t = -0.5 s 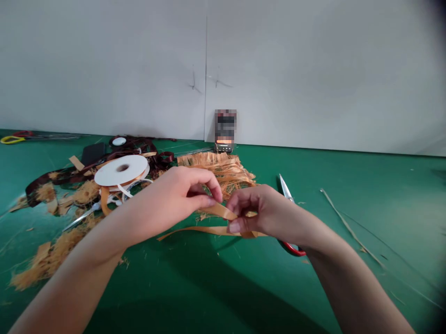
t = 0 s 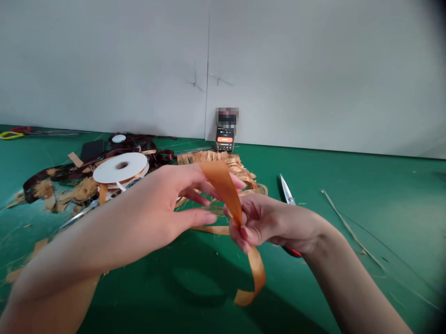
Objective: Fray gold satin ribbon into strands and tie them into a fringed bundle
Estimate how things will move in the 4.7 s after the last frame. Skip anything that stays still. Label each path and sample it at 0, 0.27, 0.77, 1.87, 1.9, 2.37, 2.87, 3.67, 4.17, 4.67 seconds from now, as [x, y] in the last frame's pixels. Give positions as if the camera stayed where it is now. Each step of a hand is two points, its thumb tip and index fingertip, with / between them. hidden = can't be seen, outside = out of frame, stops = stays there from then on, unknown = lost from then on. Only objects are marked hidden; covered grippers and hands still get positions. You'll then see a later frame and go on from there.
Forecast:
gold satin ribbon strip: [244, 234] [219, 234] [228, 239] [230, 242] [230, 242] [238, 235] stops
left hand: [219, 210]/[236, 194] [223, 199]/[221, 212] [237, 227]/[225, 250] [239, 224]/[227, 248] [240, 223]/[228, 246] [241, 200]/[234, 201] [225, 179]/[214, 191] [238, 197]/[230, 202] [227, 183]/[217, 196] [222, 176]/[211, 189]
right hand: [243, 245]/[244, 232] [222, 244]/[222, 218] [230, 213]/[232, 213] [259, 192]/[262, 187] [252, 198]/[257, 186] [239, 204]/[246, 190] stops

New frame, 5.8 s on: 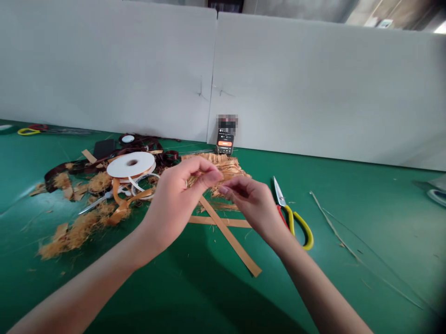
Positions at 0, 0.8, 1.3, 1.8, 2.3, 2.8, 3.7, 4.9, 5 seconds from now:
gold satin ribbon strip: [215, 218] [186, 192] [225, 217] [222, 225] [207, 227] [189, 228] [185, 222] [181, 214] [181, 213]
left hand: [220, 172]/[217, 183] [189, 192]/[189, 198] [206, 195]/[203, 194] [225, 202]/[221, 204] [219, 204]/[215, 196] [211, 199]/[209, 196] [202, 195]/[200, 194] [187, 185]/[183, 183] [186, 185]/[182, 183]
right hand: [220, 191]/[223, 194] [194, 189]/[193, 177] [213, 194]/[222, 186] [221, 195]/[221, 196] [234, 191]/[232, 193] [248, 192]/[248, 202] [264, 188]/[259, 195] [283, 185]/[275, 199] [288, 183]/[281, 189]

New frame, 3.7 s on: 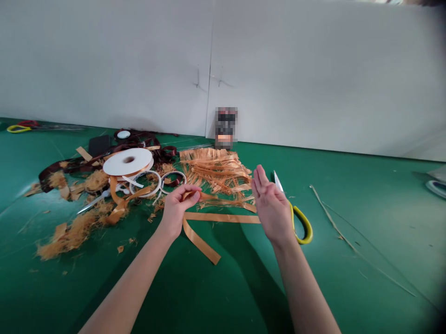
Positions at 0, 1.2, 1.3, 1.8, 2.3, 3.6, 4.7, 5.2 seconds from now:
gold satin ribbon strip: [185, 221] [180, 213] [180, 212] [186, 216] [184, 214] [186, 217] [188, 219] [191, 223]
left hand: [202, 193]/[199, 191] [186, 183]/[182, 181] [185, 183]/[181, 181] [195, 192]/[190, 188] [193, 187]/[187, 184] [198, 191]/[192, 186] [208, 198]/[198, 190] [214, 203]/[203, 195]
right hand: [265, 185]/[260, 192] [285, 182]/[276, 196] [290, 179]/[283, 186] [244, 189]/[242, 202] [252, 183]/[227, 194] [256, 181]/[256, 197] [216, 210]/[216, 210] [248, 187]/[241, 189]

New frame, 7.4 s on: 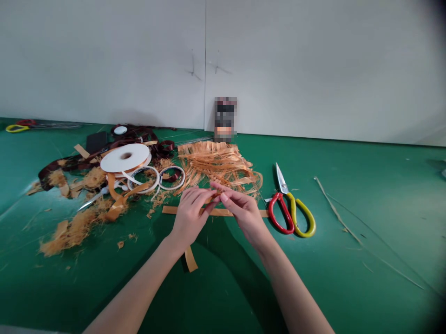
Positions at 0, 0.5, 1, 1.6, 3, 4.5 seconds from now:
gold satin ribbon strip: [190, 212] [185, 203] [185, 202] [184, 201] [182, 192] [187, 173]
left hand: [213, 201]/[220, 194] [203, 198]/[212, 196] [204, 203]/[210, 201] [205, 207]/[210, 201] [202, 202]/[209, 196] [197, 163]/[205, 171]
right hand: [222, 195]/[217, 201] [227, 198]/[231, 205] [237, 193]/[239, 180] [261, 173]/[261, 190] [228, 196]/[228, 184] [244, 169]/[235, 187]

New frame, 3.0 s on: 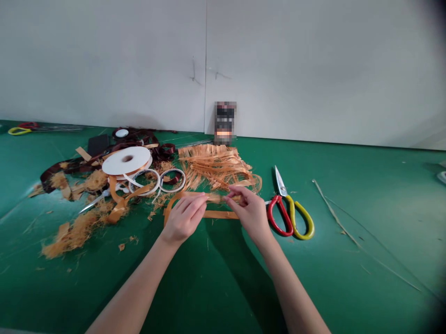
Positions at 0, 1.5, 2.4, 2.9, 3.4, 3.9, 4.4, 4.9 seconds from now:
gold satin ribbon strip: [183, 195] [189, 176] [191, 197] [177, 196] [184, 185] [193, 185] [191, 185] [187, 180]
left hand: [203, 204]/[210, 198] [198, 167]/[206, 174] [204, 180]/[205, 184] [189, 179]/[194, 184] [198, 172]/[202, 174] [205, 183]/[212, 187] [204, 181]/[206, 187] [200, 166]/[203, 174]
right hand: [228, 198]/[228, 186] [243, 173]/[235, 190] [234, 168]/[234, 172] [257, 152]/[259, 171] [227, 189]/[249, 202] [241, 176]/[232, 151] [267, 140]/[276, 174] [237, 184]/[228, 203]

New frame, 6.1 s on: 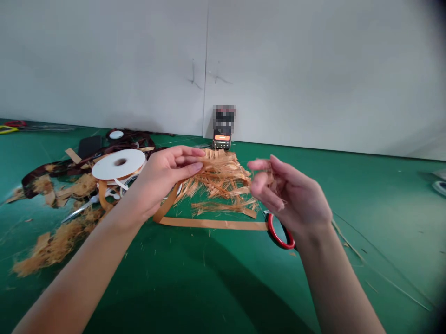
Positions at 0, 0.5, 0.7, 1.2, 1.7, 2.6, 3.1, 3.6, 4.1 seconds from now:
gold satin ribbon strip: [178, 185] [188, 174] [188, 173] [188, 171] [191, 174] [192, 176] [196, 178] [192, 176] [192, 175]
left hand: [205, 165]/[204, 156] [208, 171]/[207, 162] [205, 171]/[206, 163] [200, 169]/[201, 162] [203, 174]/[204, 168] [204, 179]/[206, 175] [208, 182]/[210, 177] [202, 178]/[204, 174] [202, 180]/[204, 177]
right hand: [268, 159]/[242, 167] [245, 171]/[244, 178] [266, 158]/[268, 182] [265, 169]/[249, 166] [285, 145]/[275, 167] [271, 157]/[254, 160] [251, 165]/[250, 188] [246, 170]/[235, 186] [274, 159]/[255, 163]

